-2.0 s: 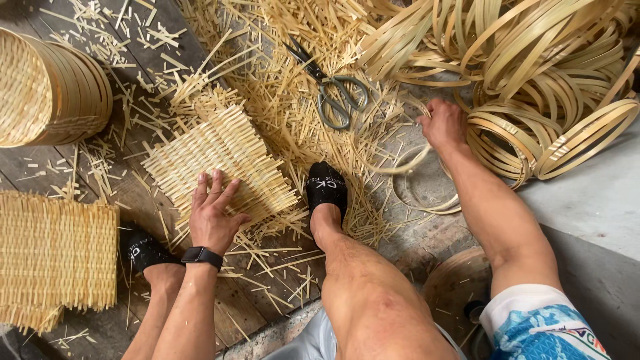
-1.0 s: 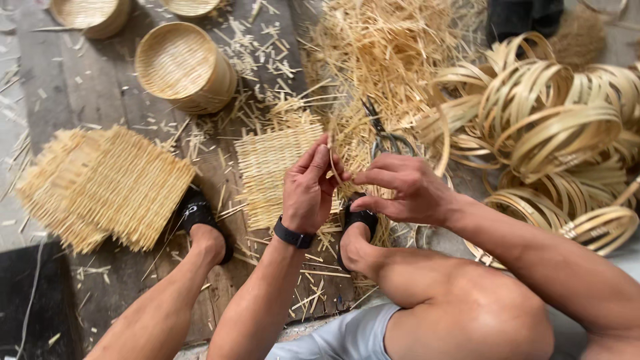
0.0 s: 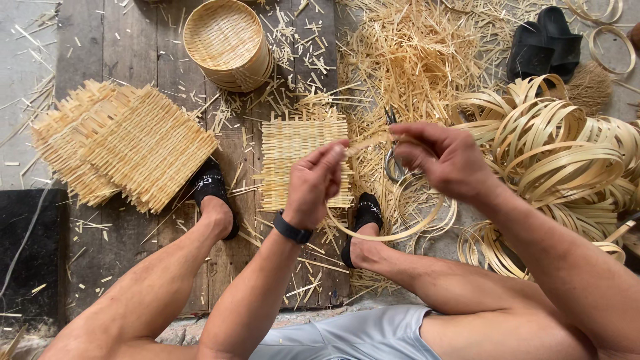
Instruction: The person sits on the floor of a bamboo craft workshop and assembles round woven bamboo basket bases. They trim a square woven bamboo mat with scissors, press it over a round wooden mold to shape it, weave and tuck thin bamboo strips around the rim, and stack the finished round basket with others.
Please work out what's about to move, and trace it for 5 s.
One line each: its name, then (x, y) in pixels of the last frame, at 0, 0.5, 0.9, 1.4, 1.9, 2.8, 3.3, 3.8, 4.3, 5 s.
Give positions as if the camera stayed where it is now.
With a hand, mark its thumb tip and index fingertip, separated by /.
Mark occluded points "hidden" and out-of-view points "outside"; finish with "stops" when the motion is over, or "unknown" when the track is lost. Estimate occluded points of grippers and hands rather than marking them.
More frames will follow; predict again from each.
woven bamboo mat: (300, 160) (300, 160) (300, 160) (300, 160) (300, 160) (300, 160) (300, 160) (300, 160) (320, 148) (311, 167)
thin bamboo hoop: (385, 187) (361, 180) (331, 167) (324, 169) (307, 170) (307, 169) (309, 167) (309, 168) (317, 171) (304, 185)
left hand: (337, 154)/(347, 144) (321, 143)/(311, 168) (274, 125)/(283, 139) (282, 123)/(282, 140) (273, 166)/(270, 156) (273, 166)/(269, 160) (275, 165)/(272, 160) (278, 159)/(272, 153) (305, 144)/(307, 141) (302, 146)/(297, 148)
right hand: (403, 153)/(396, 133) (396, 126)/(410, 151) (392, 121)/(368, 141) (374, 131)/(365, 151) (338, 163)/(341, 159) (339, 163)/(342, 159) (340, 158)/(344, 157) (328, 156)/(340, 141) (290, 202)/(290, 172) (313, 147)/(317, 157)

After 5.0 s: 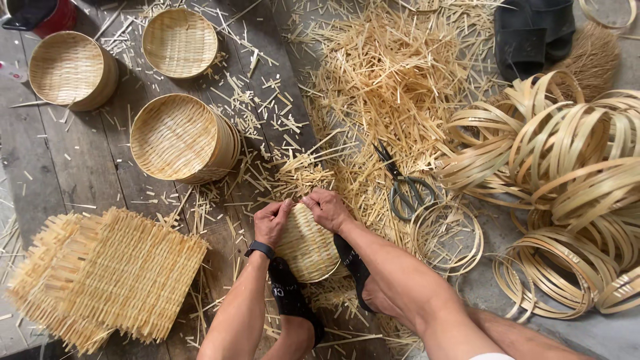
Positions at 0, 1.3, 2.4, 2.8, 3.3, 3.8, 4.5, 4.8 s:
metal scissors: (400, 182) (391, 177) (368, 216) (369, 210) (367, 210) (361, 210) (364, 209) (358, 213)
round wooden mold: hidden (310, 241) (321, 228) (324, 234) (320, 236) stops
woven bamboo mat: (306, 240) (300, 215) (312, 198) (314, 202) (309, 207) (299, 213) stops
left hand: (292, 202)/(288, 203) (333, 245)/(299, 220) (347, 240)/(308, 209) (339, 256)/(324, 210) (333, 263)/(325, 214) (337, 257)/(324, 216) (327, 266)/(333, 228) (331, 267)/(329, 223)
right hand: (304, 200)/(311, 208) (399, 205)/(408, 188) (378, 220)/(391, 209) (381, 208)/(389, 202) (385, 201)/(390, 203) (384, 207)/(388, 207) (376, 218)/(390, 202) (378, 209)/(384, 208)

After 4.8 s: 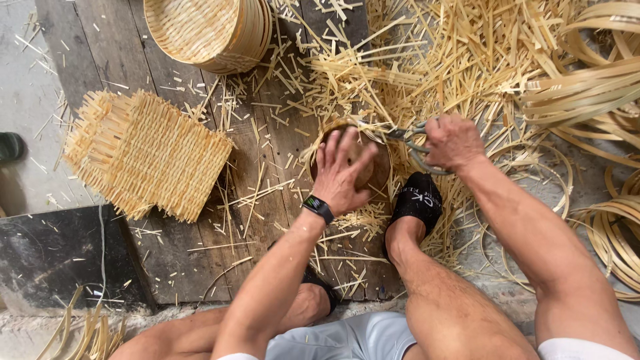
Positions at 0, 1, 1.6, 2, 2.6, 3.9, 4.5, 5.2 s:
metal scissors: (408, 137) (401, 135) (405, 134) (404, 134) (469, 96) stops
round wooden mold: (354, 160) (352, 160) (349, 161) (352, 162) (352, 166) (354, 157) (356, 164) (405, 176)
woven bamboo mat: (335, 122) (334, 123) hidden hidden (387, 154) (355, 116) (341, 147) (314, 146)
left hand: (363, 192)/(369, 143) (374, 184)/(367, 137) (356, 200)/(376, 151) (359, 196)/(376, 152) (340, 127)/(332, 124) (331, 178)/(331, 178) (325, 170)/(320, 150) (299, 124)/(282, 119)
right hand: (433, 136)/(442, 136) (419, 137)/(440, 127) (431, 137)/(439, 135) (418, 145)/(435, 133) (404, 159)/(412, 147) (390, 169)/(389, 169) (356, 189)/(381, 135) (435, 176)/(412, 172)

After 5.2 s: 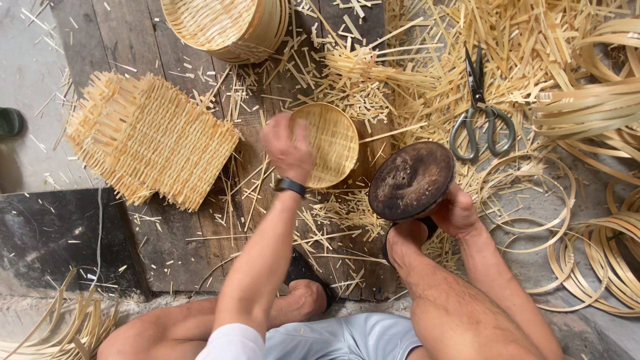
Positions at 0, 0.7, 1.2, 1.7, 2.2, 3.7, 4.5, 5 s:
round wooden mold: (411, 181) (397, 188) (391, 186) (363, 149) (352, 148) hidden hidden hidden
woven bamboo mat: (323, 145) outside outside outside stops
woven bamboo mat: (178, 142) (178, 142) (178, 142) (172, 127) (176, 139) (348, 163) stops
thin bamboo hoop: (322, 145) outside outside hidden hidden hidden hidden hidden
thin bamboo hoop: hidden hidden hidden hidden hidden (523, 197) (486, 181) (389, 196)
left hand: (308, 121)/(291, 115) (242, 37)/(252, 29) (247, 29)/(243, 12) (216, 158)/(186, 140) (175, 152)/(178, 145) (270, 165)/(248, 154) (374, 144)/(391, 156) (314, 141)/(328, 164)
right hand: (441, 183)/(418, 177) (423, 190)/(409, 180) (420, 194)/(402, 181) (410, 147)/(392, 155) (396, 166)/(389, 160) (540, 203)/(568, 197) (542, 249)/(540, 238) (490, 136)/(464, 177)

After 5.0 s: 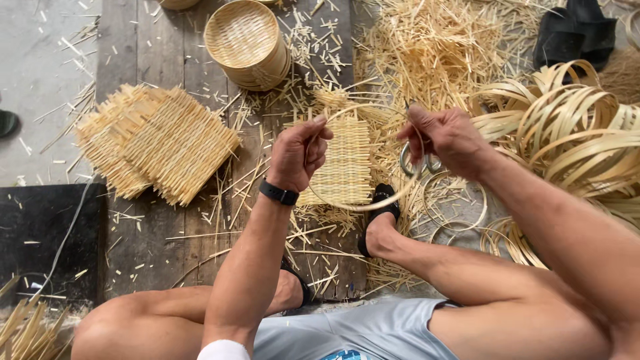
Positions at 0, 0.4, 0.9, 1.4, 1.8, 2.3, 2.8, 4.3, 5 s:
woven bamboo mat: (337, 160) (337, 160) (337, 160) (337, 160) (337, 160) (337, 160) (337, 160) (324, 157) (332, 160)
thin bamboo hoop: (362, 157) (345, 145) (346, 150) (331, 151) (329, 170) stops
left hand: (316, 119)/(323, 136) (289, 109)/(302, 122) (282, 106)/(299, 127) (276, 129)/(289, 132) (296, 169)/(294, 165) (295, 169)/(290, 165) (296, 169)/(295, 167) (328, 145)/(328, 147) (337, 160)/(315, 153)
right hand: (416, 113)/(406, 144) (404, 101)/(401, 132) (404, 104)/(399, 134) (377, 133)/(377, 131) (361, 162)/(363, 158) (360, 162)/(362, 159) (363, 166)/(365, 162) (325, 164)/(333, 146) (420, 130)/(429, 139)

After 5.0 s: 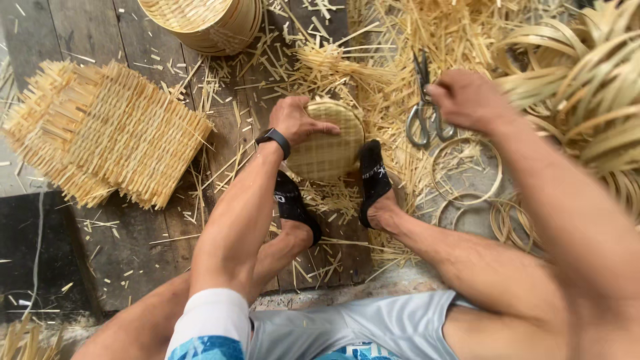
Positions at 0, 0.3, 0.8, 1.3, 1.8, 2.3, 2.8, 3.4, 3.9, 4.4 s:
metal scissors: (424, 103) (424, 103) (422, 104) (395, 162) (381, 141) (379, 138) (383, 133) (368, 127) (364, 129) (362, 133)
round wooden mold: hidden (319, 118) (321, 140) (327, 140) (330, 144) (329, 148) (328, 147) (325, 145) (326, 152) (325, 155)
woven bamboo mat: (325, 140) (345, 126) (318, 105) (326, 102) (326, 106) (323, 109) (317, 109) (312, 110) (296, 134) (304, 124)
left hand: (330, 130)/(304, 122) (320, 147)/(320, 142) (343, 160)/(322, 113) (354, 153)/(317, 113) (352, 159)/(327, 118) (340, 174)/(340, 125) (339, 175)/(341, 126) (346, 169)/(335, 123) (331, 185)/(346, 140) (339, 181)/(342, 138)
right hand: (432, 89)/(441, 98) (445, 132)/(453, 129) (413, 137)/(424, 122) (388, 176)/(403, 165) (384, 150)/(405, 140) (395, 134)/(404, 134) (397, 134)/(408, 133) (377, 138)/(400, 127) (386, 135)/(394, 128) (382, 136)/(392, 130)

